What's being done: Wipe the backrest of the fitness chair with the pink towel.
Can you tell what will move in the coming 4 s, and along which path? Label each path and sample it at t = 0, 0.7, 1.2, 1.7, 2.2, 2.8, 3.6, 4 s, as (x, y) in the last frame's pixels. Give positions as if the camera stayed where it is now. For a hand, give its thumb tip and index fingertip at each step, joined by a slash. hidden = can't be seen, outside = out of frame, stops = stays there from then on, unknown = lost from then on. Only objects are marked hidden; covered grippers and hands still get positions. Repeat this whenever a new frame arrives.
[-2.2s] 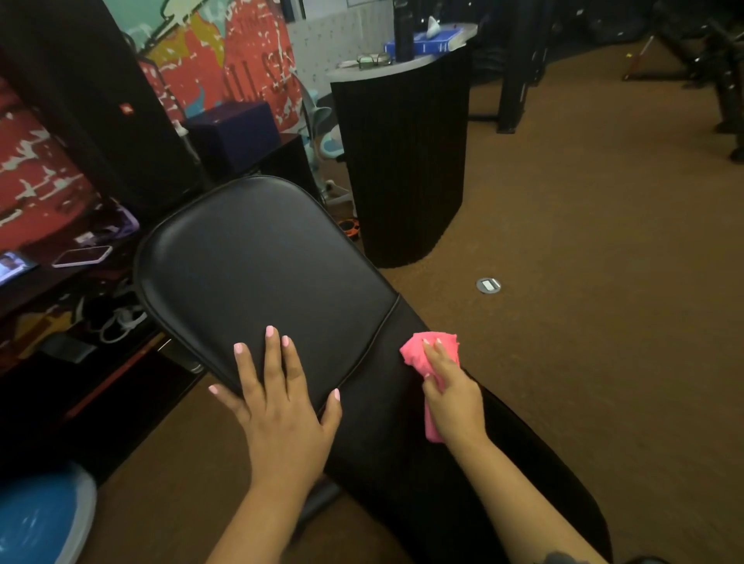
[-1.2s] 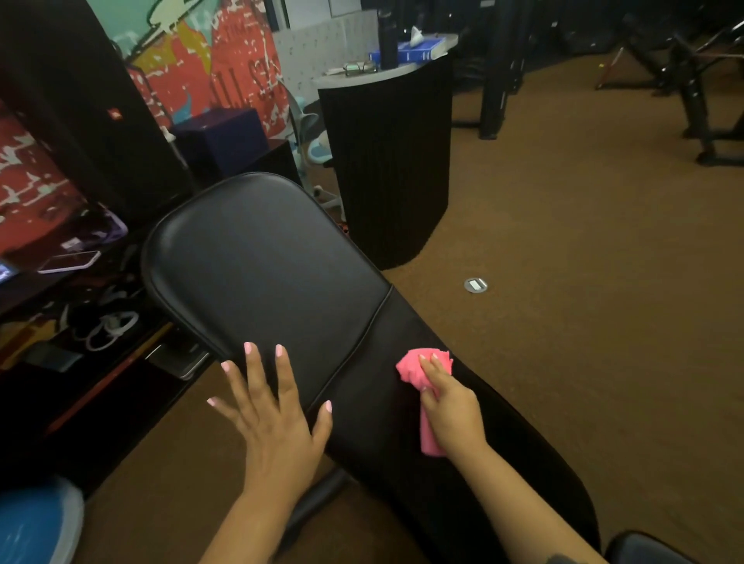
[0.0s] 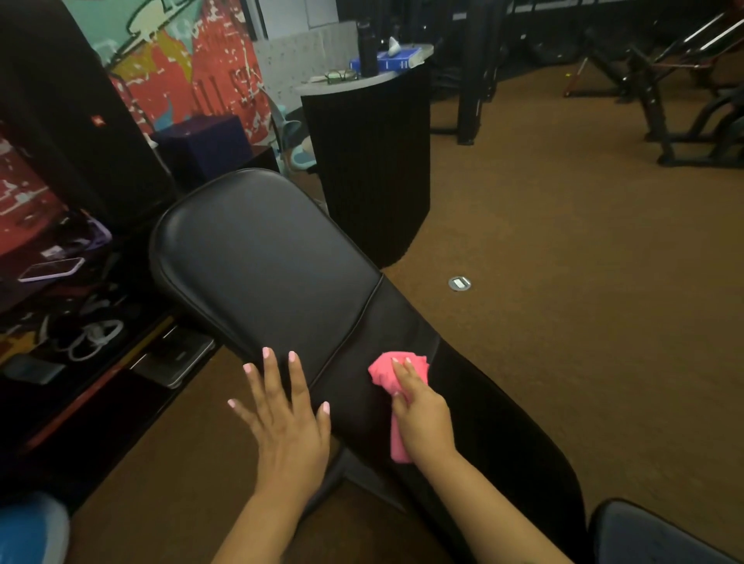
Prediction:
pink towel: (391, 376) (372, 398) (390, 420) (404, 438) (414, 454) (428, 458) (430, 438) (442, 459)
left hand: (324, 409)/(291, 351) (340, 417)/(293, 356) (338, 395)/(283, 356) (350, 396)/(288, 354) stops
right hand: (396, 396)/(393, 357) (378, 419)/(373, 377) (400, 440)/(392, 397) (415, 464)/(409, 419) (423, 477)/(412, 435) (439, 479)/(436, 433) (435, 456)/(437, 414) (453, 478)/(451, 432)

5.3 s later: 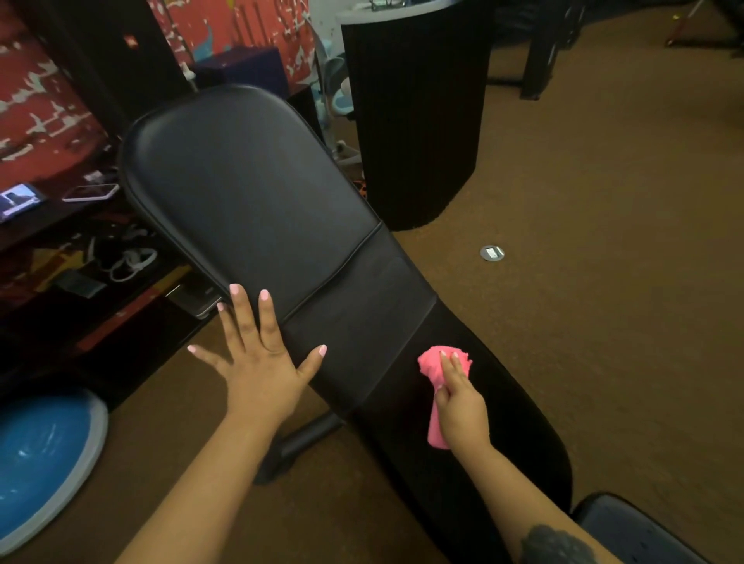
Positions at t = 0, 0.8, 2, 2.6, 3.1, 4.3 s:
pink towel: (437, 370) (433, 336) (447, 315) (447, 318) (454, 334) (432, 347)
left hand: (324, 348)/(260, 289) (324, 348)/(261, 292) (323, 339)/(287, 297) (321, 343)/(287, 294) (327, 336)/(285, 284) (329, 339)/(282, 289)
right hand: (441, 387)/(448, 349) (437, 351)/(444, 319) (452, 328)/(456, 301) (450, 334)/(455, 303) (460, 347)/(463, 317) (439, 364)/(438, 326)

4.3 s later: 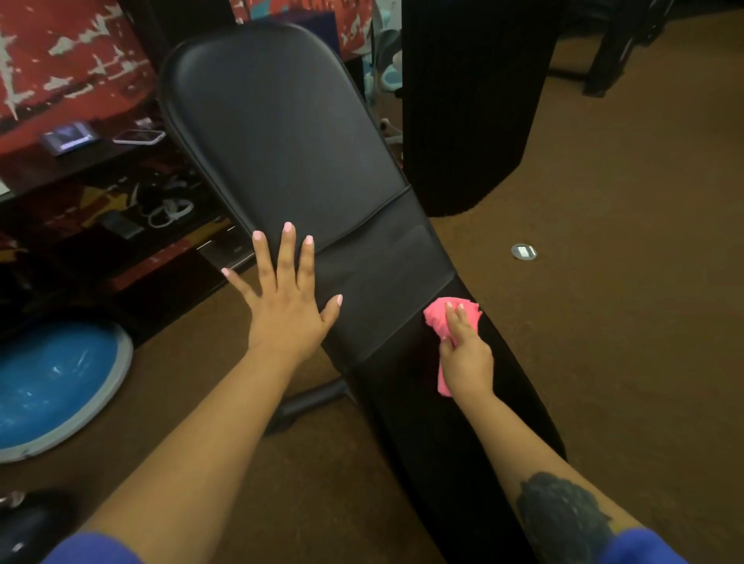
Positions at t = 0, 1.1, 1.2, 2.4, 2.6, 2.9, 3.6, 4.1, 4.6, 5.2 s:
pink towel: (443, 322) (470, 327) (465, 311) (477, 321) (466, 338) (488, 341) (491, 338) (496, 353) (489, 356) (480, 356)
left hand: (340, 294)/(300, 236) (336, 296)/(301, 238) (337, 295)/(300, 238) (338, 297)/(296, 239) (362, 328)/(321, 272) (373, 359)/(335, 307) (369, 364)/(338, 313) (368, 364)/(340, 312) (371, 360)/(339, 310) (372, 359)/(340, 308)
right hand: (448, 340)/(452, 303) (472, 339)/(483, 310) (469, 327)/(478, 297) (481, 339)/(488, 305) (471, 360)/(471, 322) (491, 355)/(499, 324) (495, 351)/(501, 323) (502, 365)/(509, 339) (491, 370)/(502, 341) (485, 374)/(494, 337)

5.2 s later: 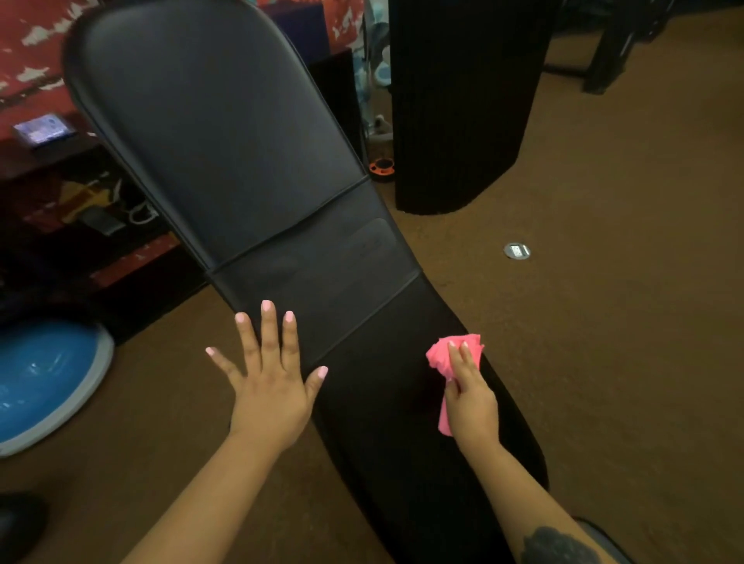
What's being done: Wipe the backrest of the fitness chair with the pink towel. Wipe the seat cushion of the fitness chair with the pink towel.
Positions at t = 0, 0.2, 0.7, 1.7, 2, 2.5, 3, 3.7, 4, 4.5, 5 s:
pink towel: (446, 361) (462, 362) (462, 371) (441, 354) (459, 356) (433, 367) (392, 374) (371, 379) (334, 399) (347, 411) (361, 426)
left hand: (321, 365)/(284, 309) (323, 364)/(285, 307) (323, 364)/(282, 309) (326, 366)/(283, 311) (327, 364)/(283, 308) (324, 366)/(285, 311) (322, 464)/(271, 416) (296, 403)/(305, 394) (312, 410)/(330, 401) (293, 387)/(328, 388) (302, 390)/(306, 381)
right hand: (451, 379)/(461, 339) (465, 378)/(475, 342) (466, 389)/(472, 351) (451, 379)/(453, 338) (463, 372)/(470, 336) (443, 388)/(442, 346) (407, 397)/(396, 355) (374, 410)/(366, 367) (324, 448)/(300, 408) (336, 457)/(323, 411) (359, 454)/(348, 413)

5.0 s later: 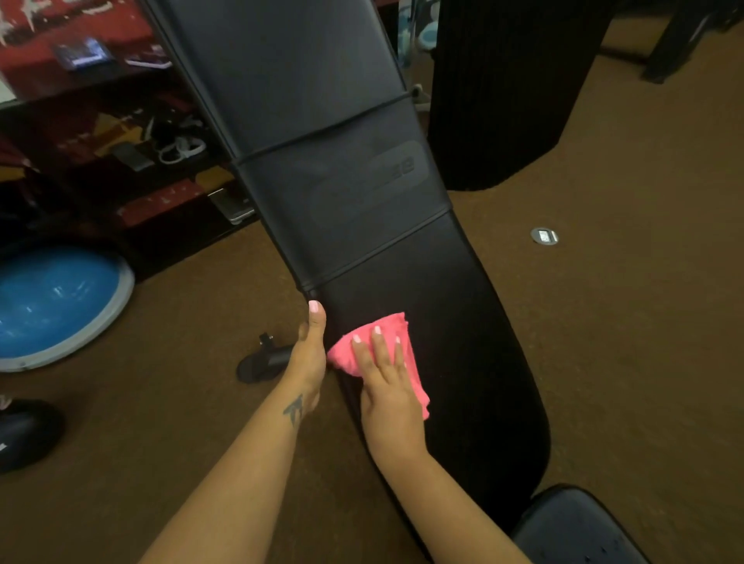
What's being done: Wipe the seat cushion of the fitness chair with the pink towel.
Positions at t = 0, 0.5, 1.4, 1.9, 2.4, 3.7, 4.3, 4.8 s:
pink towel: (371, 347) (389, 346) (400, 400) (390, 394) (387, 380) (401, 422) (403, 441) (395, 434)
right hand: (366, 376)/(360, 329) (382, 378)/(377, 334) (398, 434)/(376, 394) (388, 427)/(368, 386) (387, 411)/(379, 369) (400, 456)/(395, 411) (408, 473)/(400, 427) (394, 466)/(392, 422)

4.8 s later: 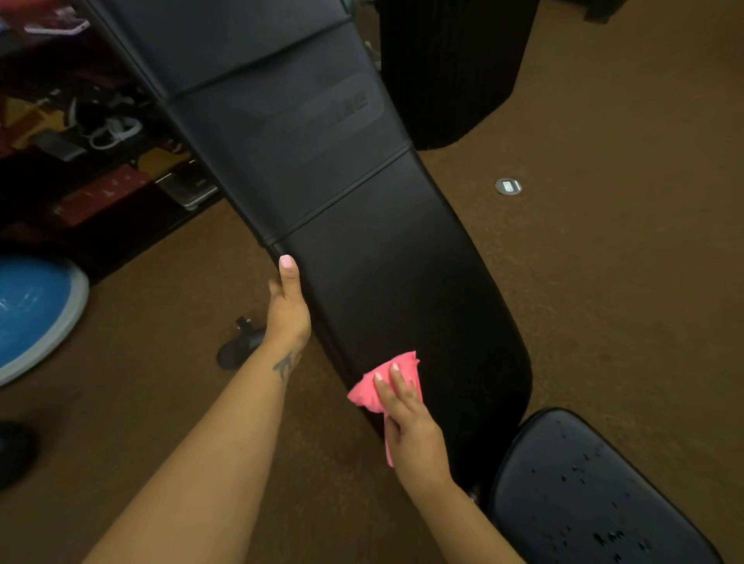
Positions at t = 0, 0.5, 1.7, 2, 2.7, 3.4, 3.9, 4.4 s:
pink towel: (382, 383) (380, 379) (395, 360) (397, 326) (402, 337) (431, 336) (428, 335) (425, 313)
left hand: (281, 256)/(276, 267) (285, 269)/(286, 277) (288, 270)/(281, 277) (285, 271)/(282, 275) (286, 274)/(279, 274) stops
right hand: (385, 413)/(378, 371) (382, 403)/(387, 360) (400, 386)/(395, 344) (401, 346)/(402, 305) (406, 362)/(406, 321) (438, 356)/(439, 317) (437, 356)/(435, 319) (430, 335)/(432, 295)

